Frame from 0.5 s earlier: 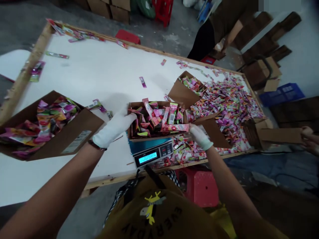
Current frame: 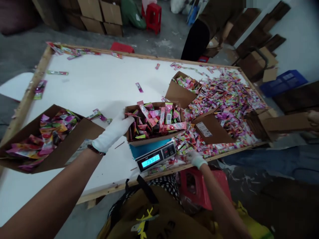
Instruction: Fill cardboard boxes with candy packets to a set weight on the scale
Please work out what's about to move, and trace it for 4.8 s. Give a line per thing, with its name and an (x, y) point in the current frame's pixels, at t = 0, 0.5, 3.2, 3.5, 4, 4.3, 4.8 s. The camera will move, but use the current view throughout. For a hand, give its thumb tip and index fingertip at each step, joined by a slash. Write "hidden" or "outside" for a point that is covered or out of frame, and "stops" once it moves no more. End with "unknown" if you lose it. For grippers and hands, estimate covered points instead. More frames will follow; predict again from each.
cardboard box of candy packets: (154, 124) (152, 124) (42, 158) stops
cardboard box with white label: (212, 129) hidden (213, 126) (222, 132) (201, 112) (158, 123) (151, 130)
right hand: (185, 156)/(187, 159) (176, 117)/(177, 113) (225, 137)/(223, 135) (231, 148)/(227, 148) (221, 131)/(213, 130) (176, 132)/(171, 135) (189, 115)/(185, 101)

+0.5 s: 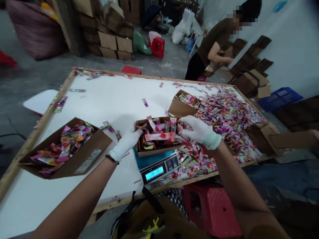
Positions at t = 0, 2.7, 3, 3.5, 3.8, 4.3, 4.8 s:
cardboard box of candy packets: (158, 135) (56, 166) stops
cardboard box with white label: hidden (215, 139) (225, 144) (202, 125) (164, 134) (158, 141) (158, 141)
right hand: (180, 129)/(181, 125) (228, 150)/(225, 148) (235, 161)/(230, 161) (221, 143)/(215, 141) (180, 143)/(175, 145) (192, 127)/(188, 115) (179, 129)/(175, 116)

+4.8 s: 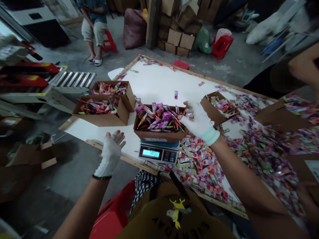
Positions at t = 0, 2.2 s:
left hand: (107, 132)/(120, 131) (126, 105)/(132, 105)
right hand: (177, 116)/(183, 104) (181, 115)/(184, 111)

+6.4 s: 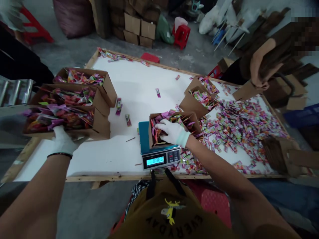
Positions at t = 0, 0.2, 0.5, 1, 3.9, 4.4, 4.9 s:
right hand: (162, 136)/(155, 127) (169, 133)/(161, 131) (197, 122)/(193, 118) (246, 144)/(245, 140) (228, 133)/(226, 127) (182, 130)/(179, 129) (196, 152)/(191, 151)

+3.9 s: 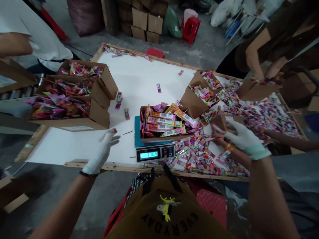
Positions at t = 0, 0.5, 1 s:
left hand: (114, 133)/(117, 132) (152, 122)/(146, 120) (120, 133)/(124, 136)
right hand: (223, 130)/(222, 124) (175, 126)/(172, 125) (189, 149)/(185, 148)

